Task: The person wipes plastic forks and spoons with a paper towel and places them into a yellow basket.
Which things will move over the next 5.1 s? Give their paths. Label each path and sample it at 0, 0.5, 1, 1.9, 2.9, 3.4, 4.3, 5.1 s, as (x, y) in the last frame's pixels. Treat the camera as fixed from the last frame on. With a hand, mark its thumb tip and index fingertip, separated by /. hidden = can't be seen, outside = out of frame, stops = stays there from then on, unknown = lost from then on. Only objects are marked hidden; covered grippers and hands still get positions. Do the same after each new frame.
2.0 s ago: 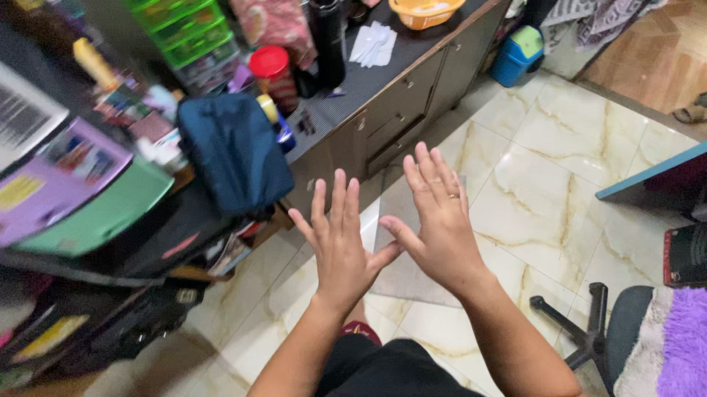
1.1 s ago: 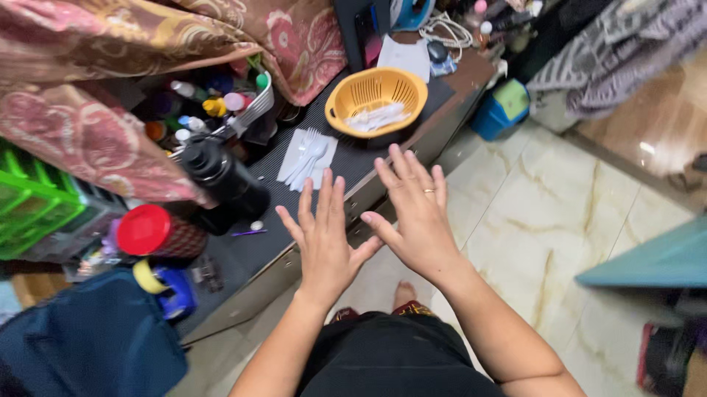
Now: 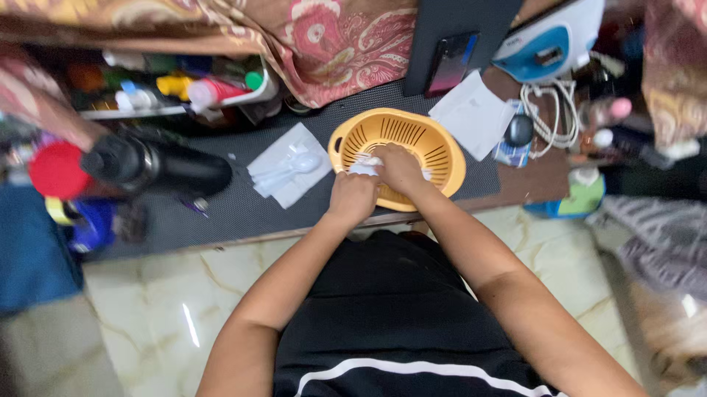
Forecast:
white plastic spoon: hidden hidden hidden (373, 148) (389, 154) (390, 151) (346, 149) (383, 147)
small crumpled tissue wad: (374, 162) (415, 148) (401, 156) (408, 139) (385, 137) (398, 133) (399, 108) (384, 127)
left hand: (375, 188)/(373, 187) (391, 170)/(377, 163) (387, 173)/(378, 164) (376, 157)/(367, 142) (393, 164)/(398, 152) (386, 163)/(384, 164) (349, 167)/(344, 160) (384, 159)/(382, 156)
right hand: (376, 170)/(373, 157) (413, 159)/(412, 147) (397, 164)/(399, 155) (405, 147)/(408, 135) (394, 141)/(388, 137) (397, 143)/(388, 140) (406, 119)/(402, 114) (389, 127)/(392, 124)

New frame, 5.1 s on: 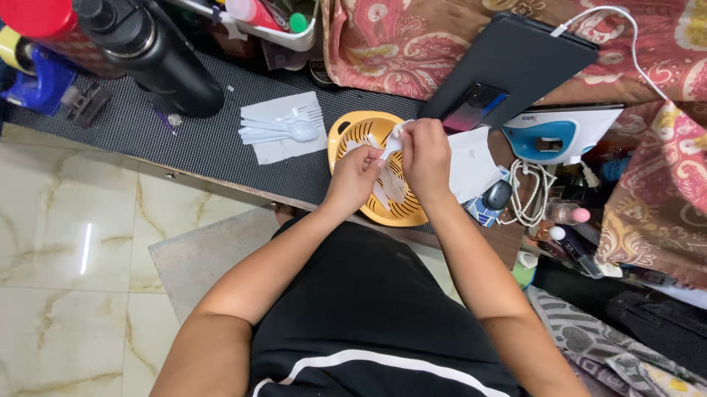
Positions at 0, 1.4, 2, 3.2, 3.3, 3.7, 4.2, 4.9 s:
white plastic spoon: (388, 150) (387, 139) (393, 147) (395, 136) (384, 129) (351, 114) (368, 119) (293, 135)
small crumpled tissue wad: (400, 131) (422, 161) (408, 152) (407, 157) (395, 171) (423, 169) (382, 150) (401, 163)
left hand: (383, 162)/(382, 158) (380, 158)/(376, 160) (383, 162)/(385, 159) (386, 134)/(393, 138) (379, 124)/(384, 126) (348, 108)/(354, 117) (361, 109)/(361, 116) (300, 127)/(292, 128)
right hand: (404, 133)/(409, 132) (408, 159)/(410, 156) (405, 144)/(409, 142) (387, 150)/(394, 156) (379, 163)/(388, 168) (402, 161)/(407, 167) (363, 141)/(376, 144) (389, 153)/(390, 158)

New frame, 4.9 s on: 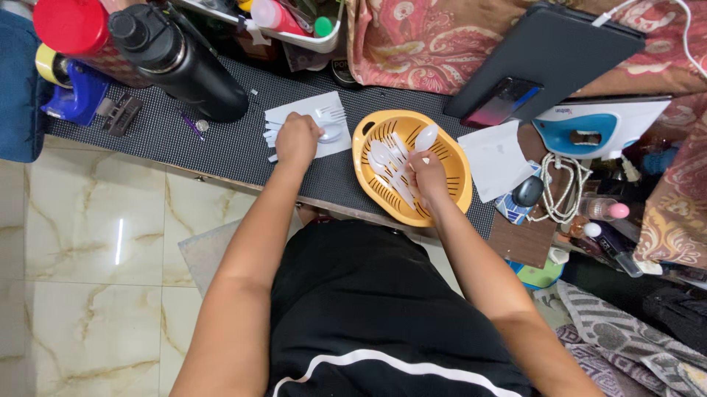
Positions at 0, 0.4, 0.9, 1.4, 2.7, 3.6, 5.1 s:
white plastic spoon: (421, 148) (418, 137) (412, 136) (435, 136) (402, 150) (399, 145) (403, 121)
small crumpled tissue wad: (424, 161) (426, 154) (458, 132) hidden (434, 157) (420, 150) (409, 130)
left hand: (322, 129)/(313, 130) (332, 122)/(325, 106) (395, 153)/(405, 152) (402, 161)/(413, 158) (386, 164)/(390, 165) (385, 163)/(389, 164) (387, 110)/(384, 121)
right hand: (412, 151)/(413, 156) (410, 144)/(408, 141) (449, 145)/(460, 119) (436, 148)/(427, 136) (424, 159)/(430, 151) (410, 150)/(418, 141) (399, 134)/(397, 131)

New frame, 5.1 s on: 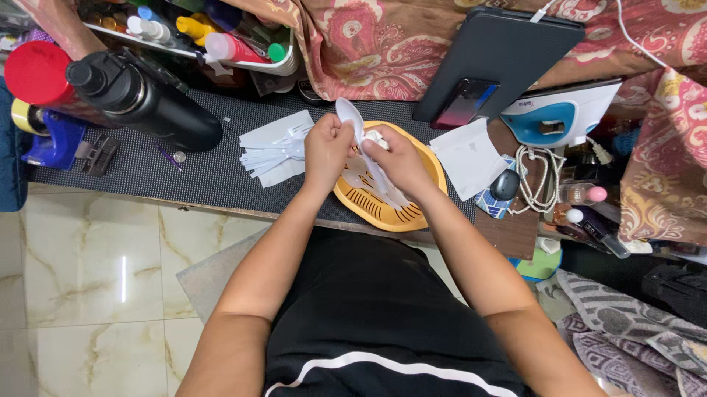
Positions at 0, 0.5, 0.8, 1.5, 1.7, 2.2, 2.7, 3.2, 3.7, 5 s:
white plastic spoon: (357, 132) (346, 129) (281, 140) (288, 147) (291, 145) (294, 149) hidden hidden hidden hidden
small crumpled tissue wad: (376, 139) (377, 185) (377, 183) (369, 176) (366, 176) (362, 179) (335, 181) (316, 169) (315, 166) (310, 160)
bunch of white plastic spoons: (275, 159) (275, 159) (272, 154) (267, 147) (269, 143) (271, 145) (272, 146) (282, 152) (282, 152) (275, 154)
left hand: (351, 122)/(350, 132) (337, 115)/(336, 125) (270, 125)/(269, 132) (298, 151)/(290, 132) (302, 165)/(298, 133) (303, 165)/(301, 139) (298, 165)/(298, 139) (293, 164)/(293, 137) (292, 159)/(293, 137) (268, 170)/(270, 158)
right hand: (365, 144)/(364, 141) (359, 192)/(365, 189) (360, 189)/(365, 185) (352, 175)/(359, 179) (349, 175)/(357, 181) (346, 177)/(355, 182) (322, 183)/(331, 181) (306, 165)/(307, 166) (303, 165)/(315, 158) (298, 159)/(308, 150)

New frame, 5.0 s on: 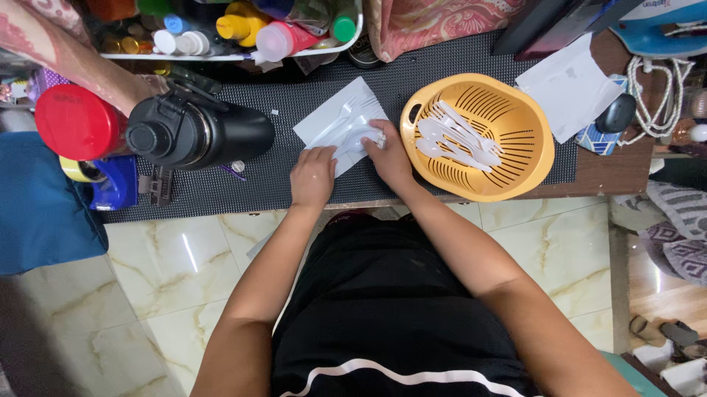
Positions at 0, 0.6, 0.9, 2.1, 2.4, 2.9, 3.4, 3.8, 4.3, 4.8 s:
small crumpled tissue wad: (377, 138) (386, 133) (387, 141) (387, 173) (430, 172) (505, 153) (493, 150) (499, 141) (536, 115) (569, 111)
left hand: (335, 161)/(334, 147) (338, 160)/(335, 148) (340, 162)/(334, 144) (347, 161)/(340, 146) (351, 166)/(342, 145) (359, 169)/(338, 151) (359, 157)/(341, 142) (366, 166)/(344, 137) (402, 152)/(390, 141) (456, 151)/(446, 147)
right hand: (363, 140)/(371, 126) (359, 152)/(364, 119) (360, 153)/(382, 112) (375, 180)/(381, 152) (417, 178)/(413, 152) (488, 158)/(477, 133) (477, 155)/(468, 133) (481, 146)/(475, 126) (520, 122)/(529, 91) (546, 114)/(554, 99)

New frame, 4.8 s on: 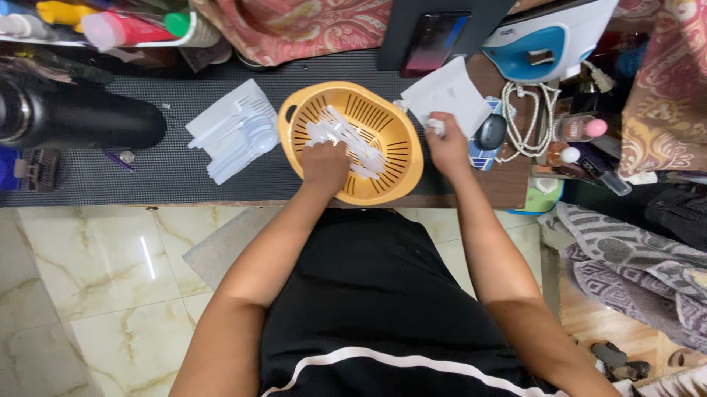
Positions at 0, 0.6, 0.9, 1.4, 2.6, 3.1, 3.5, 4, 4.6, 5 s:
white plastic spoon: hidden (342, 161) (341, 137) (363, 121) (316, 139) (333, 108) (344, 107) (321, 124) (329, 120) (307, 109)
small crumpled tissue wad: (435, 126) (421, 123) stops
white paper towel sheet: (447, 97) (449, 93) (444, 98) (371, 112) (326, 112) (352, 74) (320, 123) (317, 121) (327, 125) (309, 152)
left hand: (348, 158)/(340, 154) (346, 151)/(338, 151) (351, 150)/(349, 146) (364, 145)/(363, 132) (305, 144)/(320, 135) (306, 128)/(321, 121) (321, 137)/(320, 137) (320, 117)/(325, 94) (317, 105)/(327, 100) (274, 66)/(269, 69)
right hand: (428, 129)/(435, 116) (427, 121)/(428, 105) (435, 115)/(439, 109) (387, 122)/(389, 116) (326, 119)/(336, 110) (360, 84)/(367, 76) (339, 116)/(320, 113) (321, 120)/(313, 115) (335, 118)/(324, 125) (325, 140)/(330, 153)

